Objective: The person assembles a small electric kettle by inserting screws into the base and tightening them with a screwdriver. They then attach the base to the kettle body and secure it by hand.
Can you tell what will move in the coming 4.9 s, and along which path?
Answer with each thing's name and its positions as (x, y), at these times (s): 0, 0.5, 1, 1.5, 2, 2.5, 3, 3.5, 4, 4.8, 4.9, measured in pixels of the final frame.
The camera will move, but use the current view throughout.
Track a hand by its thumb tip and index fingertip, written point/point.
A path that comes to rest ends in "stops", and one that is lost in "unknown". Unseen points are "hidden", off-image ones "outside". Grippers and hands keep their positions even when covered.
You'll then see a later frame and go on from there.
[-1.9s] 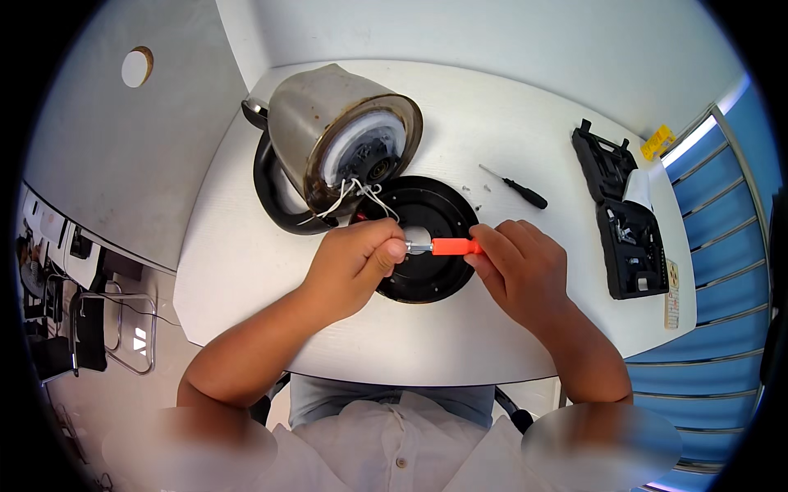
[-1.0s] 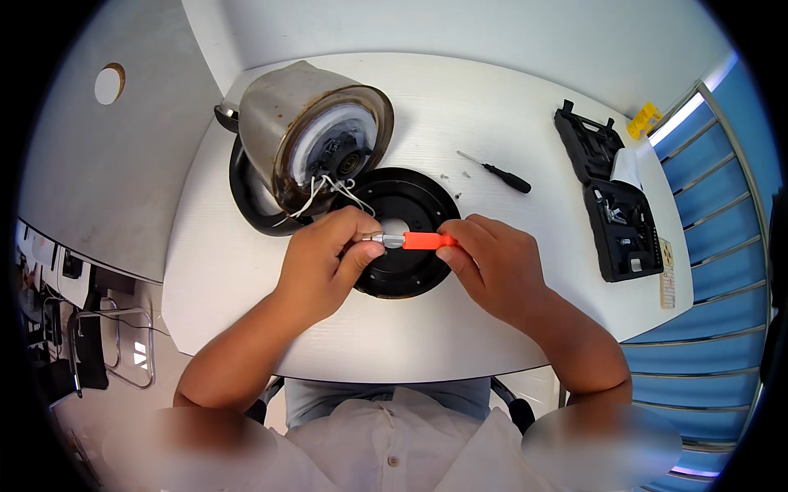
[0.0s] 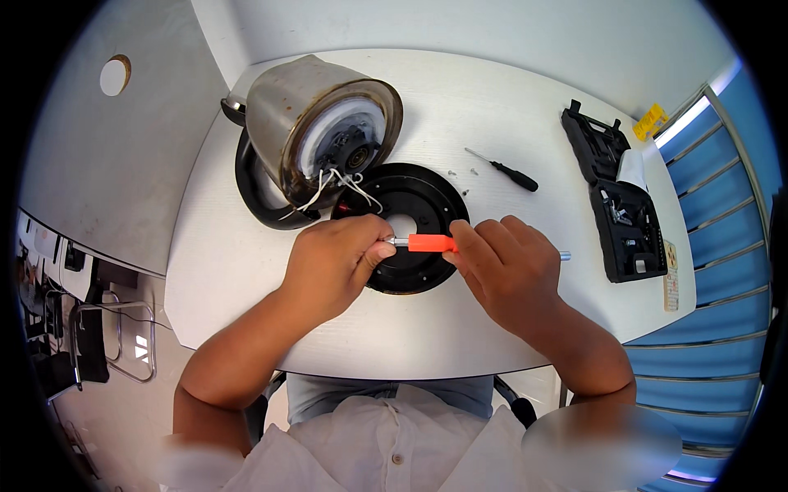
orange flexible screwdriver extension shaft: (448, 244) (445, 250) (433, 249) (436, 252) (451, 235) (532, 208) (504, 202) (491, 179) (509, 144) (541, 150) (516, 140)
small silver socket bit: (390, 241) (390, 248) (381, 245) (394, 252) (386, 233) (397, 245) (397, 242) (390, 235) (382, 222) (376, 214) (367, 210)
left hand: (391, 248)/(381, 241) (394, 249)/(381, 252) (384, 251)/(377, 243) (390, 257)/(384, 250) (390, 238)/(383, 230) (397, 250)/(394, 247) (395, 242)/(397, 252) (378, 227)/(397, 252) (378, 225)/(385, 220) (358, 218)/(385, 227) (350, 212)/(379, 224)
right hand: (450, 255)/(463, 231) (454, 256)/(460, 239) (447, 256)/(456, 246) (441, 260)/(454, 248) (454, 243)/(466, 228) (573, 163)/(546, 220) (504, 188)/(502, 233) (525, 141)/(498, 181) (549, 103)/(503, 79) (570, 101)/(526, 71) (538, 99)/(496, 72)

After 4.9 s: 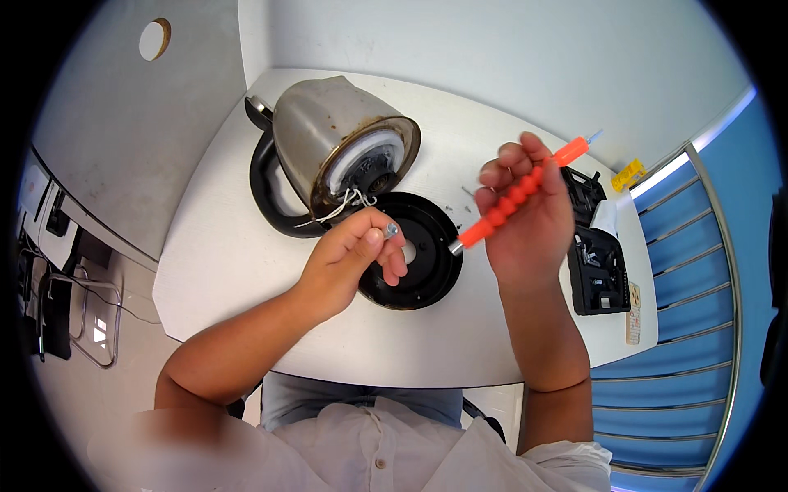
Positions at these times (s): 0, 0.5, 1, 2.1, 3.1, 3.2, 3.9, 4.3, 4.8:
orange flexible screwdriver extension shaft: (522, 191) (454, 262) (531, 226) (458, 258) (517, 260) (519, 256) (551, 241) (546, 241) (494, 269)
small silver socket bit: (390, 230) (402, 246) (419, 275) (433, 319) (414, 265) (414, 266) (418, 273) stops
left hand: (378, 230)/(397, 243) (392, 249)/(404, 253) (414, 281)/(419, 280) (426, 320)/(429, 306) (408, 268)/(416, 267) (408, 270)/(415, 267) (412, 275)/(416, 275) stops
right hand: (545, 161)/(517, 134) (444, 271)/(434, 254) (577, 202)/(552, 200) (492, 227)/(474, 220) (561, 217)/(546, 216) (562, 214)/(550, 214) (580, 207)/(573, 209) (576, 208)/(568, 208) (487, 264)/(490, 240)

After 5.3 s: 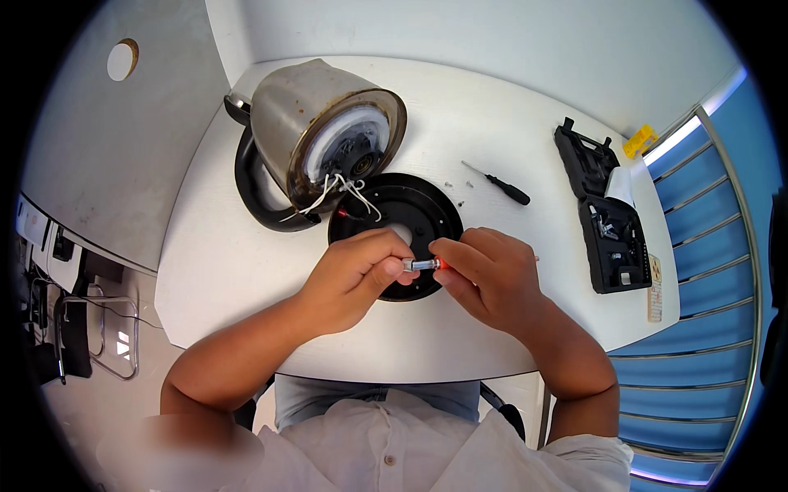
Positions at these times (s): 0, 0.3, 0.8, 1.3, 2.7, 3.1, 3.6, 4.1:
orange flexible screwdriver extension shaft: (441, 263) (479, 269) (475, 275) (434, 271) (468, 267) (483, 275) (494, 280) (433, 265)
small silver socket bit: (409, 264) (405, 262) (409, 270) (410, 265) (398, 252) (402, 260) (408, 273) (395, 259)
left hand: (403, 260)/(406, 270) (402, 261)/(392, 261) (403, 270)/(394, 269) (408, 269)/(400, 262) (403, 259)/(402, 247) (403, 260)/(402, 259) (412, 268)/(401, 277) (404, 269)/(399, 253)
right hand: (438, 275)/(442, 255) (437, 273)/(448, 265) (422, 281)/(439, 277) (415, 284)/(436, 276) (425, 271)/(442, 260) (439, 276)/(443, 262) (443, 286)/(452, 282) (424, 272)/(436, 273)

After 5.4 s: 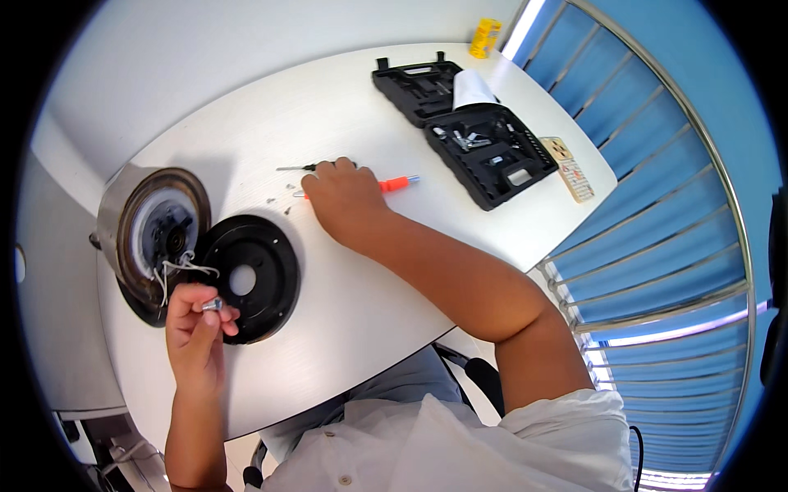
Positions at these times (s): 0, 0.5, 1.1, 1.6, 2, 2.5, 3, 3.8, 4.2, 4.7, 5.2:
orange flexible screwdriver extension shaft: (372, 188) (379, 180) (378, 180) (375, 181) (373, 182) (372, 182) (371, 183) (354, 184) stops
small silver socket bit: (213, 305) (211, 309) (213, 309) (210, 305) (229, 321) (234, 319) (235, 323) (241, 327) (238, 327) (221, 324) (226, 320)
black-handled screwdriver: (311, 167) (316, 153) (307, 139) (295, 134) (278, 132) (250, 137) (225, 157) (215, 199) stops
left hand: (209, 311)/(208, 294) (207, 310)/(206, 303) (211, 312)/(213, 300) (207, 310)/(213, 293) (229, 328)/(228, 309) (239, 325)/(231, 309) (239, 327)/(236, 313) (249, 331)/(244, 317) (247, 330)/(236, 320) (228, 330)/(221, 312) (229, 328)/(229, 305)
right hand: (324, 199)/(317, 192) (328, 183)/(325, 176) (327, 188)/(322, 181) (327, 190)/(318, 186) (325, 193)/(318, 187) (324, 192)/(318, 186) (326, 192)/(319, 187) (329, 192)/(323, 188) (325, 194)/(319, 190) (441, 104)/(439, 89) (524, 143)/(529, 139)

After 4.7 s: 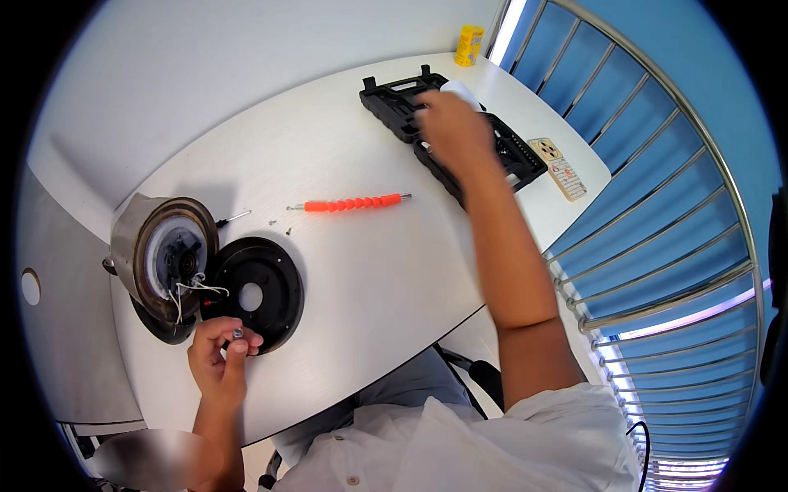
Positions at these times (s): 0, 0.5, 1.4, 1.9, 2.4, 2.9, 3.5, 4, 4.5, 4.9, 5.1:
small silver socket bit: (236, 333) (241, 329) (237, 326) (217, 305) (209, 294) (222, 307) (218, 307) (218, 309) hidden hidden hidden
black strip of screwdriver bits: (527, 151) (522, 147) (536, 149) (533, 140) (328, 200) (266, 281) (265, 271) (267, 271) (263, 295) stops
left hand: (243, 339)/(237, 322) (244, 337)/(243, 317) (239, 333)/(240, 314) (207, 308)/(222, 291) (200, 299)/(212, 282) (210, 305)/(222, 295) (217, 309)/(230, 296) (219, 312)/(233, 297) (270, 329)/(263, 330) (264, 323)/(262, 334) (262, 325)/(259, 332)
right hand: (433, 119)/(431, 104) (520, 149)/(525, 145) (539, 140)/(538, 141) (542, 129)/(536, 130) (339, 175)/(330, 184) (285, 274)/(261, 262) (285, 260)/(266, 248) (286, 261)/(267, 245) (273, 300)/(264, 270) stops

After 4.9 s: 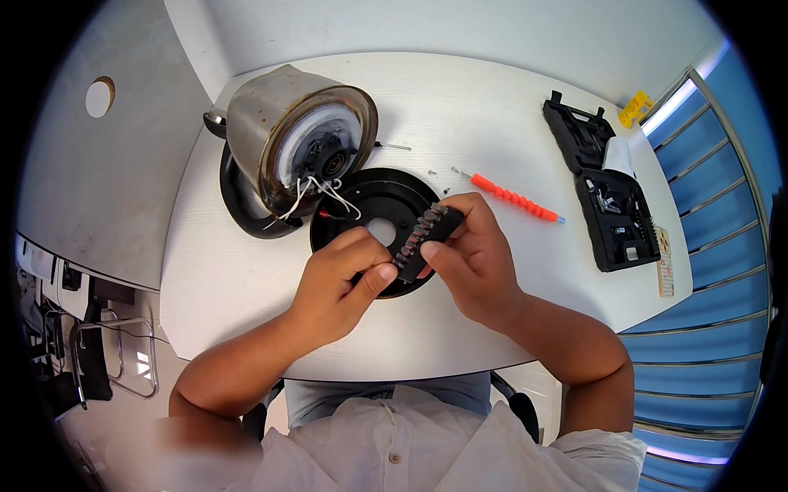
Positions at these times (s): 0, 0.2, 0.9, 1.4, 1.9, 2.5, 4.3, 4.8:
small silver socket bit: hidden hidden hidden (341, 231) (376, 254) (388, 272) hidden (338, 241)
black strip of screwdriver bits: (426, 242) (428, 243) (424, 250) (444, 234) (446, 234) (436, 247) (478, 173) (651, 222)
left hand: (393, 270)/(377, 278) (392, 271)/(379, 276) (398, 280)/(382, 277) (314, 222)/(363, 263) (372, 258)/(382, 266) (397, 282)/(382, 277) (331, 233)/(347, 235) (345, 248)/(342, 208)
right hand: (426, 247)/(431, 216) (427, 248)/(434, 214) (427, 256)/(428, 224) (445, 238)/(439, 204) (446, 239)/(449, 203) (436, 253)/(442, 219) (483, 187)/(498, 136) (653, 218)/(656, 203)

